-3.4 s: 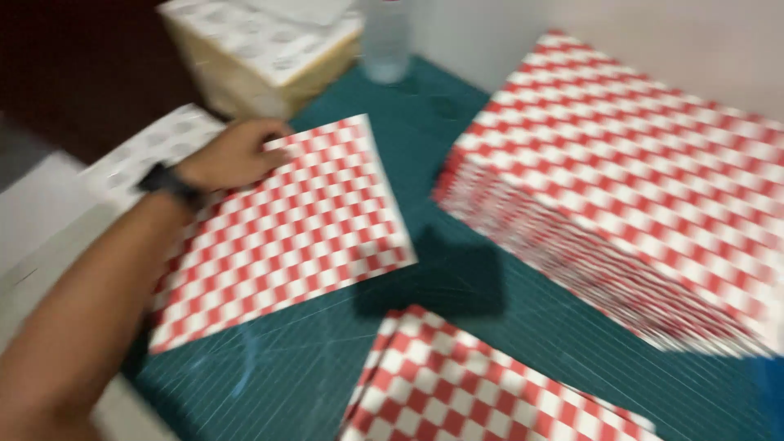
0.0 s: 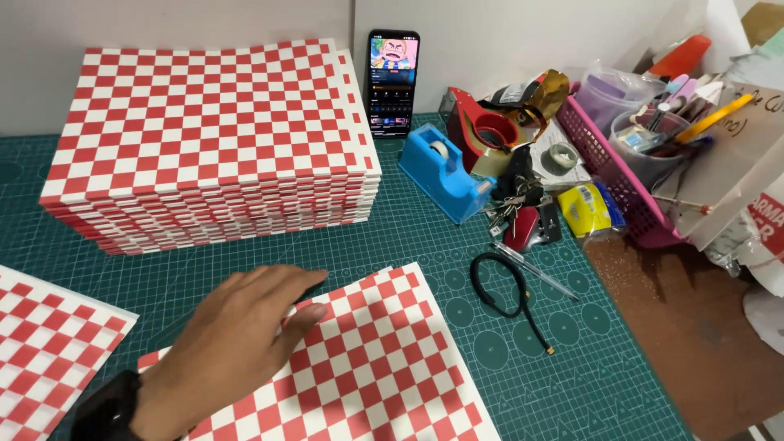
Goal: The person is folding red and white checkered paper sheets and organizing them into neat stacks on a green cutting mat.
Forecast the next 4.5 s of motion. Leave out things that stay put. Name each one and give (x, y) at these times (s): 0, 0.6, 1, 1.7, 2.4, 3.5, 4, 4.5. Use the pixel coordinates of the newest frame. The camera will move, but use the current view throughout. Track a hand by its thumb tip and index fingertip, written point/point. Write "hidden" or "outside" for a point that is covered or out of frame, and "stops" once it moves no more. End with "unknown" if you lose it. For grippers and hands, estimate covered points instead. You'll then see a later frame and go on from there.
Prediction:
red and white checkered paper sheets: (355, 380) (355, 380) (355, 380) (355, 380) (383, 391) (384, 367) (384, 375) (384, 379)
left hand: (319, 319)/(324, 274) (372, 305)/(376, 270) (376, 299)/(381, 272) (375, 300)/(381, 270) (359, 293)/(360, 303) (369, 303)/(375, 302) (372, 314)/(379, 304) (363, 304)/(377, 304)

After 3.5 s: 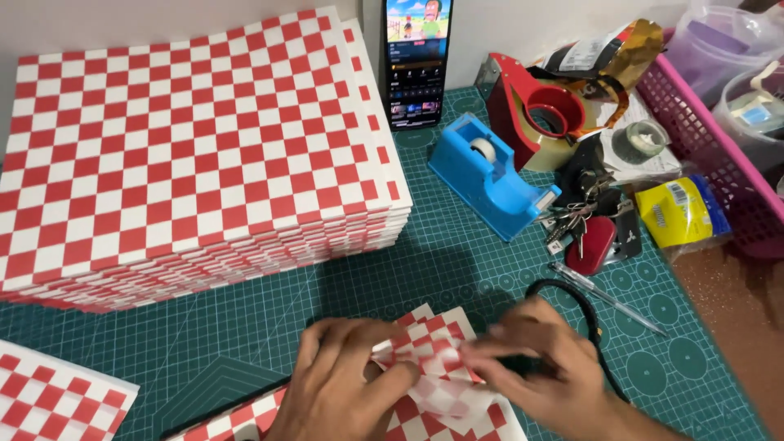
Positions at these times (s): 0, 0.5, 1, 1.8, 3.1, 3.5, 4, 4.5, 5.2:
red and white checkered paper sheets: (416, 398) (415, 406) (417, 409) (423, 413) (421, 415) (423, 413) (422, 417) (425, 413) (424, 406)
left hand: (397, 378)/(405, 378) (401, 387)/(409, 374) (390, 373)/(406, 376) (394, 368)/(413, 378) (384, 367)/(405, 380) (386, 367)/(408, 378) (387, 367)/(406, 378) (395, 375)/(408, 378) (394, 378)/(399, 381)
right hand: (475, 358)/(493, 331) (475, 353)/(489, 322) (470, 354)/(488, 327) (474, 345)/(484, 308) (480, 346)/(486, 313) (482, 347)/(488, 319) (470, 349)/(472, 315) (468, 348)/(472, 314) (467, 352)/(470, 329)

